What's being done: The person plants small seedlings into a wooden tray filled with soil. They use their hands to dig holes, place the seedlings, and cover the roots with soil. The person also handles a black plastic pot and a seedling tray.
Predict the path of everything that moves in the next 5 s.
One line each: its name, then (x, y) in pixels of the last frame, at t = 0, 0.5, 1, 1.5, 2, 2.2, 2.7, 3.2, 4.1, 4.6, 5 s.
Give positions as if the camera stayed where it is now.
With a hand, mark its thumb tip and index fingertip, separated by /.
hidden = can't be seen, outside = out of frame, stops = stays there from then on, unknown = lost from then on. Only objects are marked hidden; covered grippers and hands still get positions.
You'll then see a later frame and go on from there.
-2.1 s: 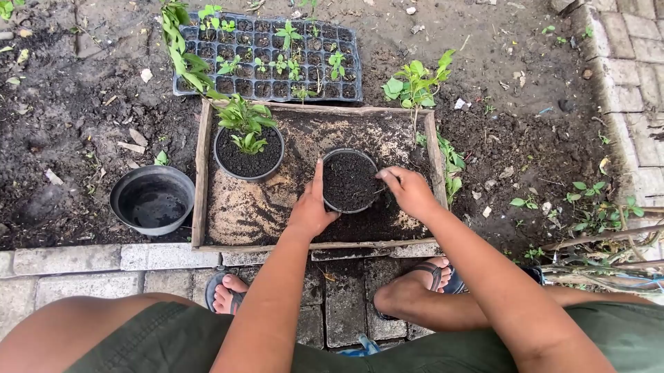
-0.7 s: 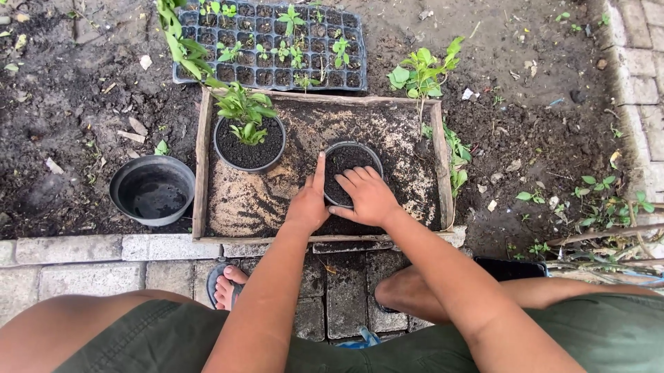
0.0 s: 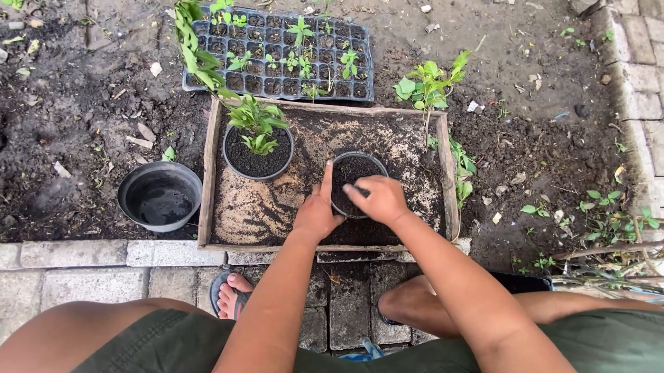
black plastic pot with drainage holes: (357, 184) (359, 188) (363, 184) (361, 169) (370, 170) (366, 167) (363, 180) (361, 191) (364, 164) (346, 184) (300, 212)
dark potting soil: (356, 180) (362, 193) (373, 184) (373, 212) (371, 221) stops
left hand: (344, 218)/(327, 166) (347, 222)/(326, 168) (338, 171)/(329, 176) (367, 199)/(329, 154) (352, 171)/(339, 173) (370, 172)/(341, 171) (372, 186)/(339, 161) (370, 211)/(338, 162) (377, 170)/(319, 120) (363, 160)/(316, 133) (321, 199)/(295, 163)
right hand: (348, 189)/(359, 194) (406, 185)/(409, 187) (396, 169)/(371, 191) (388, 201)/(390, 202) (399, 172)/(395, 175) (380, 173)/(385, 175) (368, 211)/(390, 171) (424, 172)/(443, 172) (423, 168)/(438, 154) (368, 207)/(376, 174) (320, 214)/(318, 207)

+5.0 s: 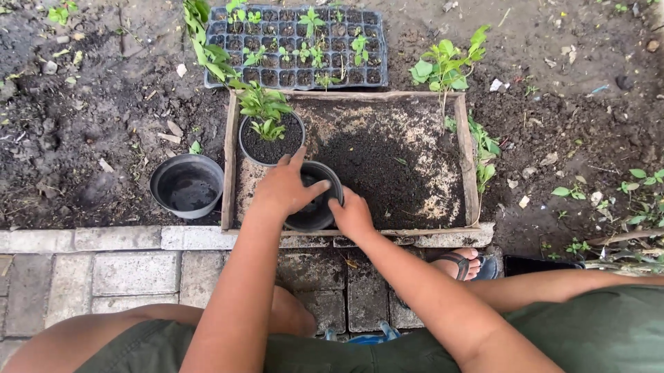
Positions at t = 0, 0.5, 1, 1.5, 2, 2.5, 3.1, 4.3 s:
black plastic pot with drainage holes: (310, 196) (293, 194) stops
left hand: (328, 180)/(303, 148) (355, 210)/(355, 196) (375, 207)/(363, 174) (365, 191)/(351, 161) (375, 160)/(366, 153) (369, 210)/(358, 161) (364, 180)/(363, 161) (370, 174)/(368, 158)
right hand: (332, 199)/(331, 192) (359, 210)/(358, 181) (384, 178)/(383, 166) (371, 198)/(393, 162) (372, 175)/(368, 157) (384, 198)/(401, 170) (388, 182)/(383, 167) (388, 172)/(383, 148)

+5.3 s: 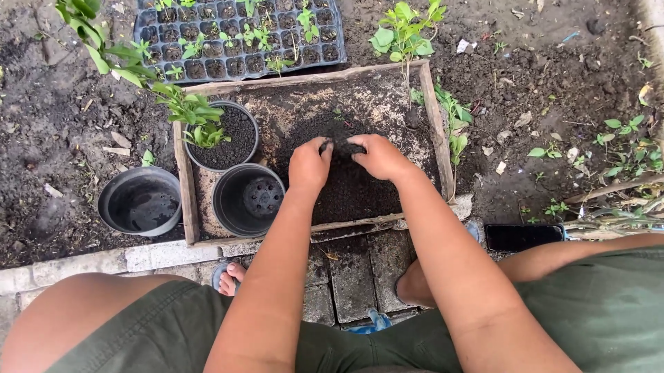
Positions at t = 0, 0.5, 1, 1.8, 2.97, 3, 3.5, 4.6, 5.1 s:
left hand: (328, 146)/(327, 141) (333, 187)/(328, 152) (336, 145)/(323, 125) (335, 185)/(321, 147) (325, 145)/(317, 142) (324, 144)/(313, 141) (327, 167)/(321, 171) (328, 196)/(318, 171) (325, 193)/(318, 172)
right hand: (356, 154)/(351, 139) (338, 177)/(345, 154) (349, 151)/(349, 127) (351, 168)/(353, 156) (351, 148)/(345, 135) (351, 148)/(344, 135) (360, 166)/(365, 179) (337, 189)/(333, 169) (345, 154)/(341, 145)

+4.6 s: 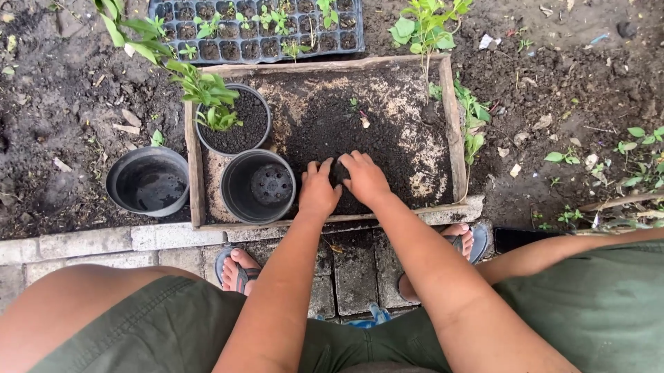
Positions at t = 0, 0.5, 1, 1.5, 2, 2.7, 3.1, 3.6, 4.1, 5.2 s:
left hand: (336, 186)/(327, 161) (334, 183)/(328, 162) (337, 206)/(326, 172) (339, 189)/(336, 167) (340, 190)/(326, 154) (344, 175)/(345, 161) (339, 182)/(338, 158) (339, 186)/(340, 174) (343, 170)/(339, 139) (348, 176)/(339, 145)
right hand: (346, 180)/(343, 160) (358, 145)/(354, 135) (353, 209)/(380, 185) (356, 188)/(355, 180) (362, 182)/(368, 158) (362, 171)/(364, 154) (357, 193)/(358, 160) (362, 187)/(360, 172) (355, 169)/(357, 144) (356, 179)/(363, 155)

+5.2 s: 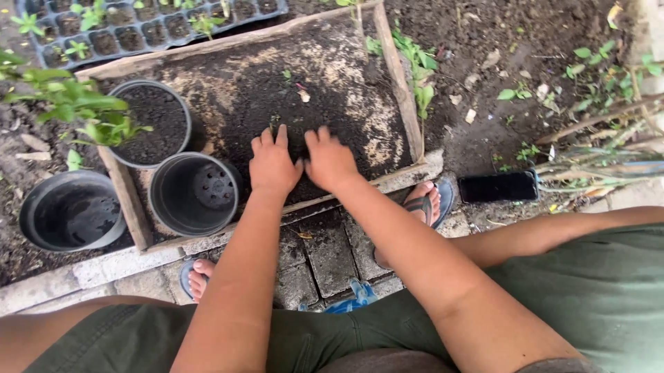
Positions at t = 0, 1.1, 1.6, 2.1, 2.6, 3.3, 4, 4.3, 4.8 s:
left hand: (299, 162)/(281, 129) (289, 158)/(287, 135) (307, 181)/(272, 152) (297, 177)/(285, 152) (295, 160)/(281, 134) (294, 204)/(286, 174) (299, 201)/(283, 185) (295, 205)/(282, 185) (293, 201)/(274, 170)
right hand: (307, 163)/(309, 136) (311, 126)/(306, 113) (269, 144)/(269, 126) (319, 147)/(320, 130) (301, 146)/(294, 131) (310, 190)/(313, 154) (318, 184)/(309, 169) (322, 184)/(309, 164) (322, 185)/(309, 163)

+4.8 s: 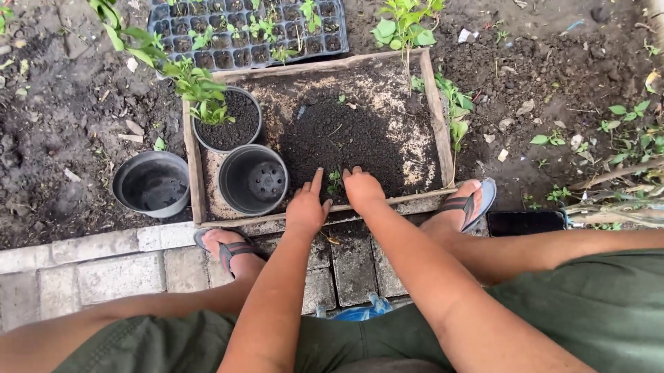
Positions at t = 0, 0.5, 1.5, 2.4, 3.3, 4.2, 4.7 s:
left hand: (330, 200)/(318, 171) (330, 193)/(323, 160) (327, 160)/(323, 141) (333, 186)/(328, 159) (336, 181)/(329, 155) (332, 186)/(319, 155) (329, 185)/(328, 174)
right hand: (357, 191)/(348, 171) (352, 181)/(346, 167) (345, 160)/(336, 146) (337, 177)/(348, 153) (348, 158)/(347, 149) (333, 165)/(328, 154) (342, 173)/(352, 176)

